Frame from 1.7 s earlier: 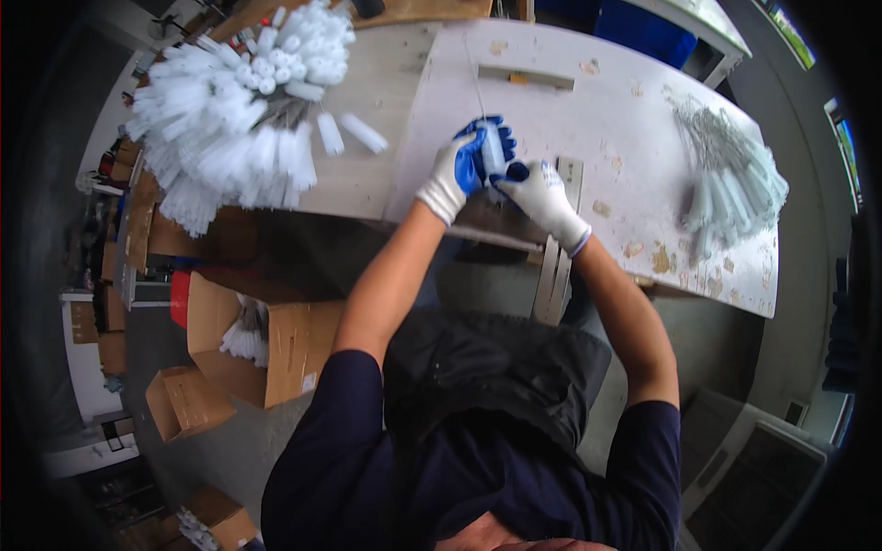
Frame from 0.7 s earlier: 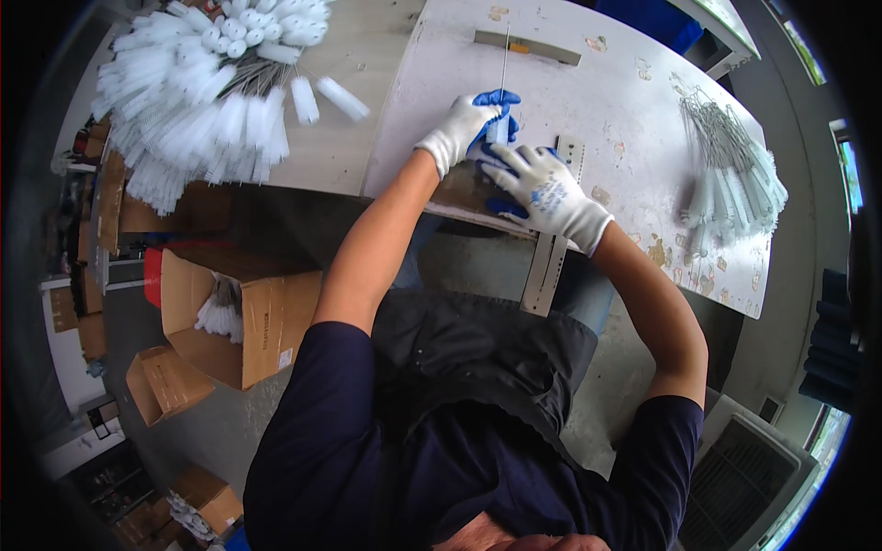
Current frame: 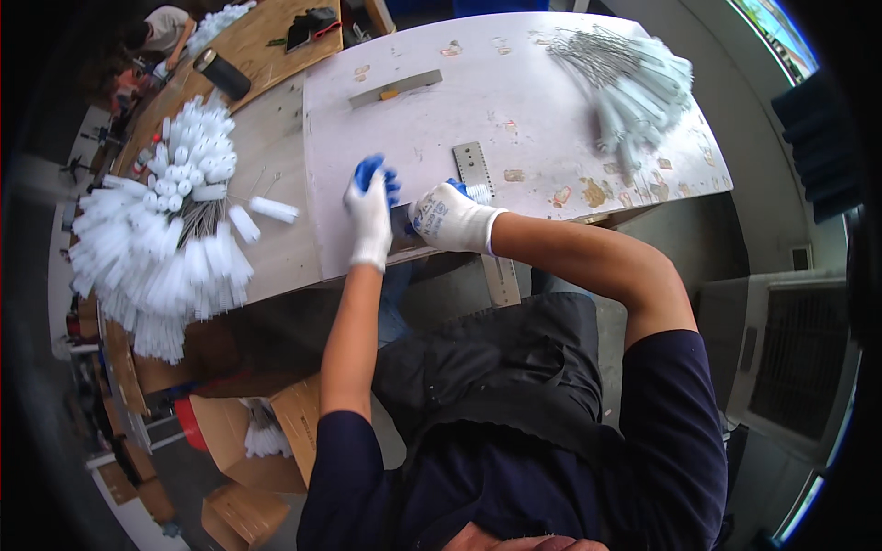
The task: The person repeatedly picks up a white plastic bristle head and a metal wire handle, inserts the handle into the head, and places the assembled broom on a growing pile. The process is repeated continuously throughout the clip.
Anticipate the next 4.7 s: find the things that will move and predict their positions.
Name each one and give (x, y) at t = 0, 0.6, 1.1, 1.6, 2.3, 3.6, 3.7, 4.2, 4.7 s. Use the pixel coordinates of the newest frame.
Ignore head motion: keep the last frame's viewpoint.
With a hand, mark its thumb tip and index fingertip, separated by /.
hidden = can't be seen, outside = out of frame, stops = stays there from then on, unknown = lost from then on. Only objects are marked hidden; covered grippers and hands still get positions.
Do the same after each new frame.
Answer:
white bristle brush with wire handle: (477, 193) (499, 276) (417, 261) (373, 255) (371, 246) (373, 193) (380, 191) stops
white bristle brush with wire handle: (269, 208) (269, 208) (269, 208) (269, 208) (269, 208) (269, 208) (269, 208) (269, 208) (275, 185)
left hand: (379, 170)/(384, 160) (458, 238)/(478, 230) (407, 264)/(418, 283) (362, 286)/(347, 268) (360, 250)/(372, 241) (353, 169)/(361, 175) (334, 183)/(340, 190) (274, 214)/(268, 214) (267, 184)/(266, 179)
right hand: (433, 232)/(435, 225) (426, 224)/(433, 221) (448, 242)/(448, 212) (425, 233)/(435, 215) (422, 231)/(433, 214) (409, 226)/(426, 214) (415, 226)/(432, 212) (414, 226)/(419, 209) (415, 228)/(420, 211)

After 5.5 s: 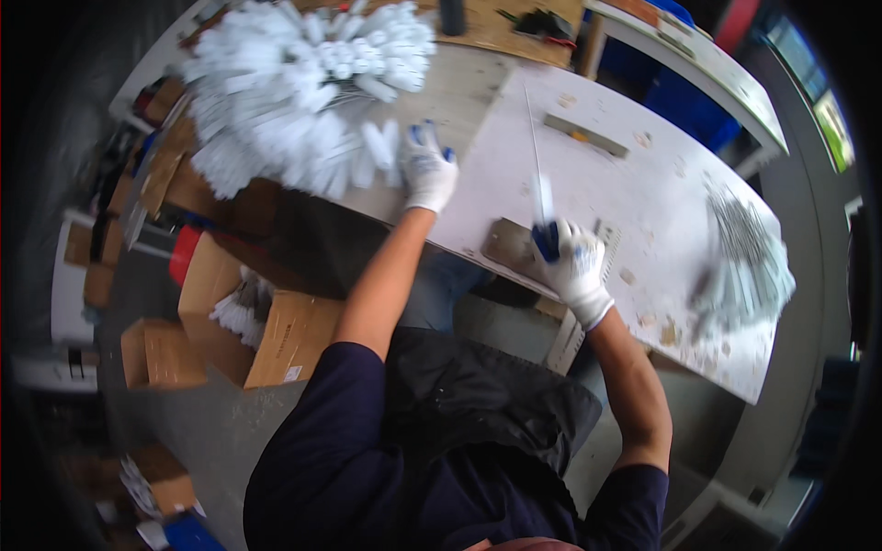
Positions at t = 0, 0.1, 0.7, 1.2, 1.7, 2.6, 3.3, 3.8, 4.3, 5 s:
white bristle brush with wire handle: (542, 186) (541, 185) (753, 271) hidden hidden hidden hidden hidden hidden hidden
white bristle brush with wire handle: (422, 135) (420, 144) (432, 149) (557, 193) (548, 200) (561, 200) (597, 224) (563, 325) (509, 327) (540, 259)
left hand: (447, 149)/(426, 122) (439, 150)/(413, 127) (417, 154)/(412, 146) (527, 173)/(541, 171) (548, 177)/(554, 176) (553, 193)/(562, 190) (580, 205)/(582, 208) (541, 298)/(552, 304) (516, 287)/(518, 298) (476, 264)/(471, 270)
right hand: (531, 238)/(545, 234) (551, 230)/(566, 229) (751, 281)/(773, 276) (537, 235)/(545, 236) (547, 222)/(553, 228) (539, 263)/(532, 230) (529, 257)/(536, 257) (536, 263)/(538, 260) (526, 266)/(535, 264) (521, 268)/(533, 261)

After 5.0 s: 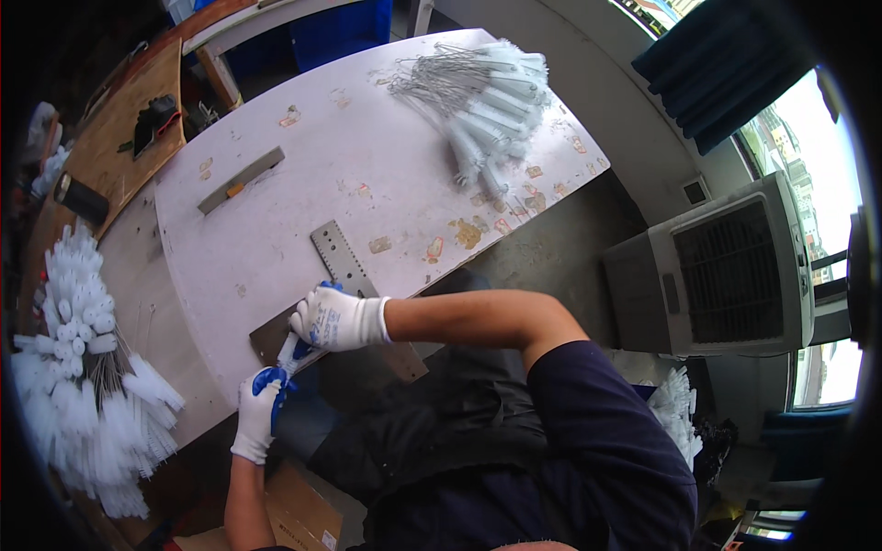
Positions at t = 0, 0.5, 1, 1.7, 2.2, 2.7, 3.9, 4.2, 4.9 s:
white bristle brush with wire handle: (284, 364) (253, 368) (246, 323) (260, 294) (255, 300) (248, 298) (261, 273) (439, 121) hidden
white bristle brush with wire handle: hidden hidden hidden hidden hidden (125, 362) (214, 288) (235, 283) (247, 273)
white bristle brush with wire handle: hidden hidden hidden hidden (177, 387) (177, 387) (185, 340) (184, 349) (184, 349)
left hand: (280, 376)/(285, 382) (249, 384)/(242, 368) (218, 307)/(220, 291) (223, 282)/(228, 291) (144, 362)/(139, 365) (144, 360)/(144, 359) (230, 293)/(211, 278) (249, 290)/(227, 277) (247, 274)/(240, 248)
right hand: (309, 339)/(310, 323) (306, 337)/(308, 324) (299, 339)/(311, 326) (292, 325)/(306, 309) (295, 329)/(300, 311) (289, 327)/(298, 310) (301, 293)/(306, 282) (473, 146)/(471, 132) (296, 306)/(298, 289)

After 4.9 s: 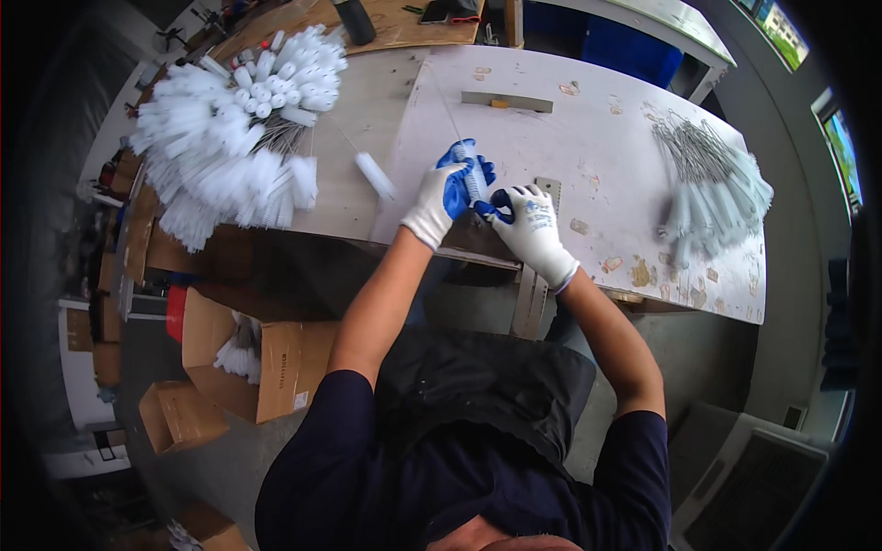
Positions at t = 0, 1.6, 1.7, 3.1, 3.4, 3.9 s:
white bristle brush with wire handle: (469, 163) (478, 183) (472, 182) (533, 199) (501, 270) (513, 313)
left hand: (466, 164)/(472, 144) (477, 165)/(487, 164) (474, 162)/(486, 160) (511, 172)/(512, 169) (458, 250)/(464, 245) (506, 277)/(520, 278)
right hand: (488, 214)/(498, 204) (479, 198)/(488, 203) (480, 196)/(488, 201) (487, 232)/(492, 228) (482, 235)/(492, 235) (483, 229)/(500, 237)

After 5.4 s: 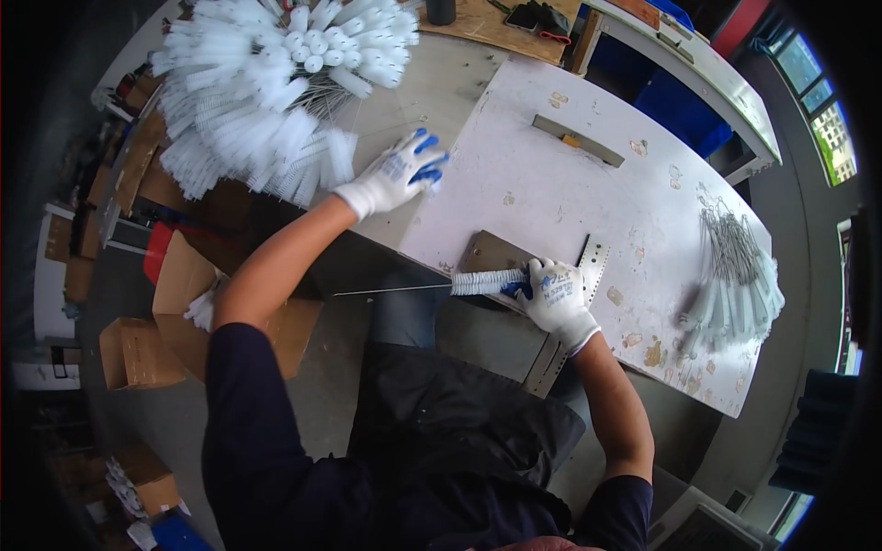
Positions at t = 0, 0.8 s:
white bristle brush with wire handle: (469, 284) (466, 256)
white bristle brush with wire handle: (425, 168) (433, 87)
left hand: (431, 174)/(443, 150) (450, 246)/(465, 238)

